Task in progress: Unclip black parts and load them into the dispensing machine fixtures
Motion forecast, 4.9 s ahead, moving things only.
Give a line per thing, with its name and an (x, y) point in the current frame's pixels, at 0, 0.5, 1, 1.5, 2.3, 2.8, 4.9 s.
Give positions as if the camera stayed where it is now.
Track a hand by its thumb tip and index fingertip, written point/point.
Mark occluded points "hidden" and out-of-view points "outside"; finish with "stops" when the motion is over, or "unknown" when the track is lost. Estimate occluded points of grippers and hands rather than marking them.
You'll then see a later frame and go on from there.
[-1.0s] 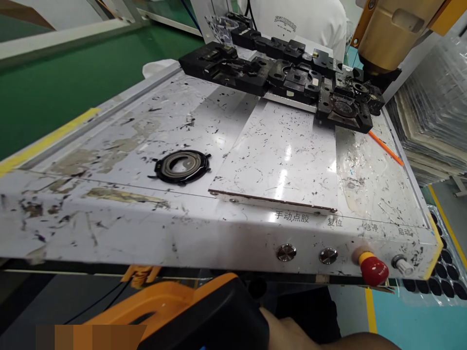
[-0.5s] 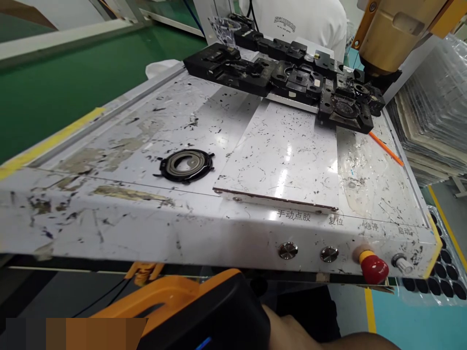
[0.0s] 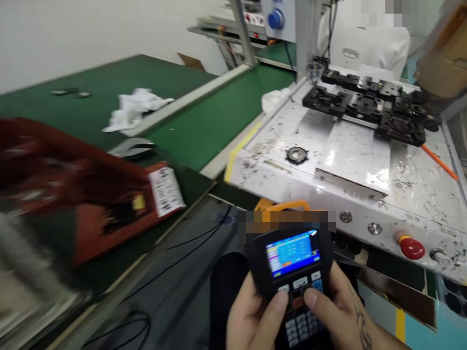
black and orange handheld controller: (293, 282) (296, 309) (296, 323) (295, 323) (297, 321) (295, 322) (271, 271)
left hand: (283, 296)/(280, 258) (282, 307)/(291, 270) (279, 324)/(287, 281) (277, 327)/(286, 280) (280, 323)/(289, 279) (281, 327)/(291, 275) unknown
right hand: (301, 295)/(290, 260) (300, 323)/(297, 275) (298, 332)/(296, 284) (298, 334)/(296, 286) (295, 323)/(296, 281) (294, 329)/(296, 282) (282, 320)/(283, 264)

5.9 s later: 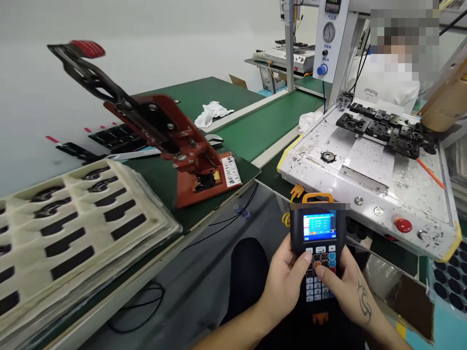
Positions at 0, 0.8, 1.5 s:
left hand: (311, 247)/(315, 232) (315, 256)/(314, 237) (300, 246)/(307, 230)
right hand: (317, 264)/(316, 244) (331, 249)/(316, 243) (328, 261)/(314, 243)

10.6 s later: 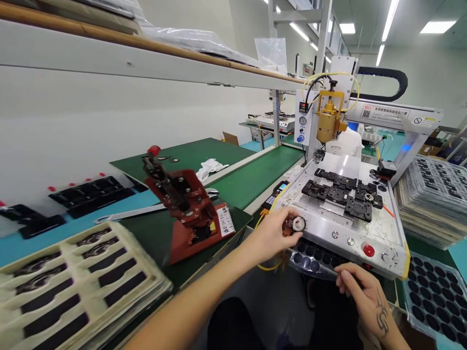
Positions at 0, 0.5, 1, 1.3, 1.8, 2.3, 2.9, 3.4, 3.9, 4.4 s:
round black watch case: (298, 225) (316, 258) (320, 259) (320, 260) (311, 261) (307, 273) (303, 286) (310, 274) stops
left hand: (297, 233)/(298, 219) (314, 269)/(318, 251) (323, 274)/(323, 252) (324, 274)/(325, 252) (313, 271)/(314, 251) (306, 283)/(308, 263) (305, 300)/(306, 278) (311, 293)/(314, 273) (308, 291)/(312, 271) (308, 288)/(311, 270)
right hand: (341, 271)/(333, 272) (326, 263)/(322, 250) (330, 263)/(325, 253) (331, 263)/(326, 254) (369, 258)/(364, 250) (389, 255)/(391, 251) (389, 254)/(394, 250) (325, 270)/(319, 265) (319, 268)/(313, 262) (320, 300)/(313, 299)

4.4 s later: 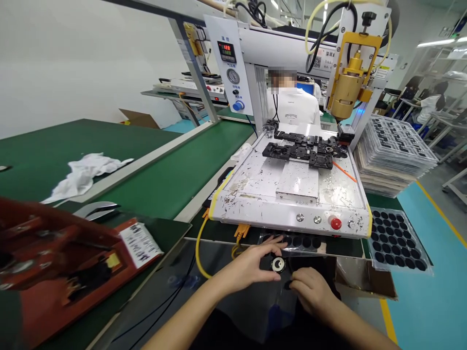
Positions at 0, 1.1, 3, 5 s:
right hand: (295, 286)/(288, 287) (317, 266)/(318, 268) unknown

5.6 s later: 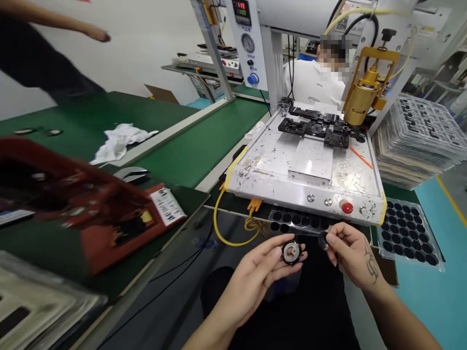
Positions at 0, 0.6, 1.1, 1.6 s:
round black watch case: (291, 253) (287, 266) (285, 268) (284, 271)
small black disc: (323, 240) (312, 256) (309, 259) (294, 268)
left hand: (282, 245)/(293, 236) (279, 264)/(292, 248) (278, 267)/(291, 249) (280, 271)/(293, 250)
right hand: (326, 234)/(328, 242) (313, 249)/(322, 258) (309, 254)/(318, 262) (297, 263)/(304, 271)

